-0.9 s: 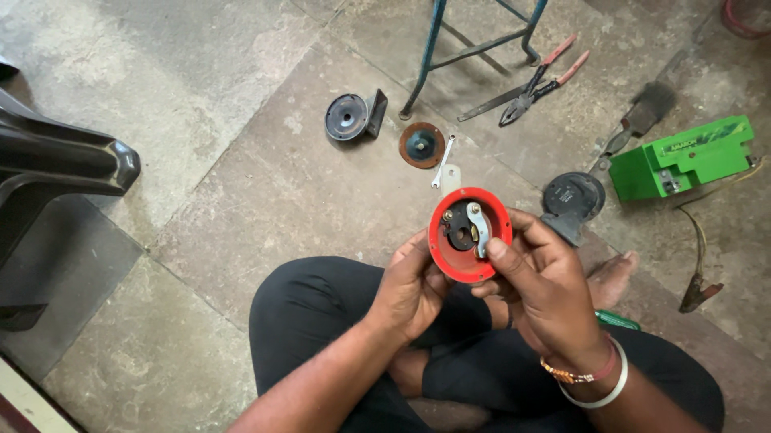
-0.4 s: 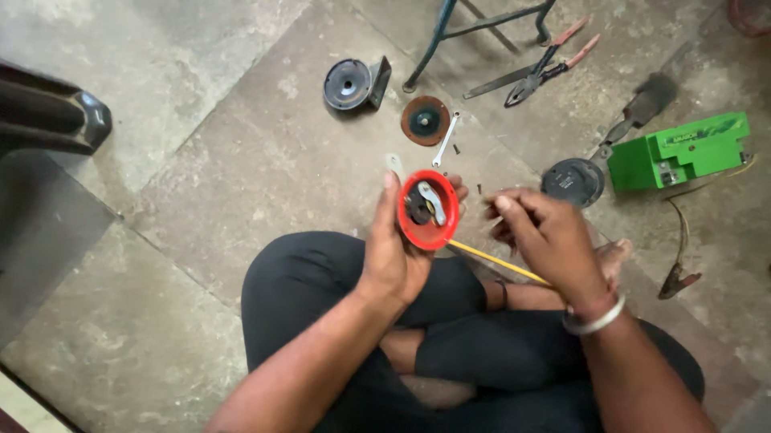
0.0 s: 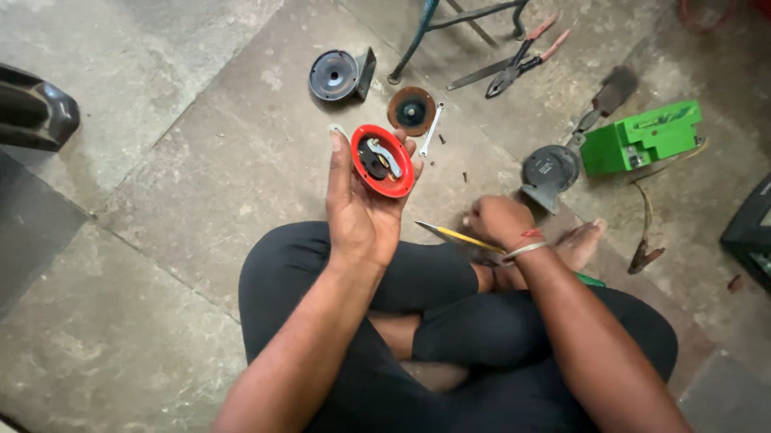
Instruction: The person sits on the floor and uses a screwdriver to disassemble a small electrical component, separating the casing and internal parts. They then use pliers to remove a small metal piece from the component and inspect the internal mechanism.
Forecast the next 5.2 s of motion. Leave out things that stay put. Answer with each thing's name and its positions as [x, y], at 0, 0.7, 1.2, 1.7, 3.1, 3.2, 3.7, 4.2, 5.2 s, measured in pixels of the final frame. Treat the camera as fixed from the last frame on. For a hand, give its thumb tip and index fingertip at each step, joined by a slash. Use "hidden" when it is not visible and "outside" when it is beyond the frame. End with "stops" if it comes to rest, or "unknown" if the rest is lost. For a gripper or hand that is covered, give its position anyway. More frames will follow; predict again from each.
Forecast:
red round horn casing: [382, 161] [380, 169] [380, 155] [392, 157] [427, 182] [427, 183] [411, 184] [410, 177] [418, 189]
small silver wrench: [431, 130] [436, 117] [464, 171] hidden [448, 212] [447, 213] [449, 190] [472, 193] [475, 189]
left hand: [327, 142]/[376, 130] [325, 135]/[370, 124] [325, 131]/[384, 116] [346, 134]/[393, 119] [403, 149]/[423, 144] [404, 151]/[423, 146] [393, 145]/[423, 148] [402, 135]/[430, 153] [400, 141]/[426, 153]
right hand: [468, 222]/[477, 217] [439, 138]/[431, 144] [495, 181]/[499, 178] [559, 189]/[564, 168] [438, 200]/[413, 214] [436, 200]/[413, 214] [428, 203]/[425, 221] [458, 199]/[449, 217] [464, 191]/[461, 192]

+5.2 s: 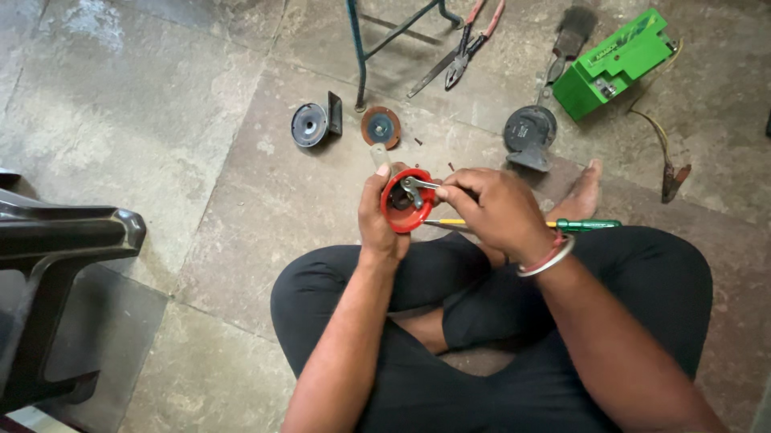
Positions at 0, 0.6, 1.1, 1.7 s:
red round horn casing: [407, 200] [409, 192] [411, 194] [392, 188]
small silver wrench: [432, 186] [417, 221] [414, 223] [433, 216]
left hand: [377, 166]/[406, 168] [377, 169]/[396, 164] [379, 174]/[395, 165] [355, 168]/[388, 164]
right hand: [443, 189]/[446, 191] [420, 207]/[409, 229] [417, 208]/[406, 229] [440, 217]/[441, 213]

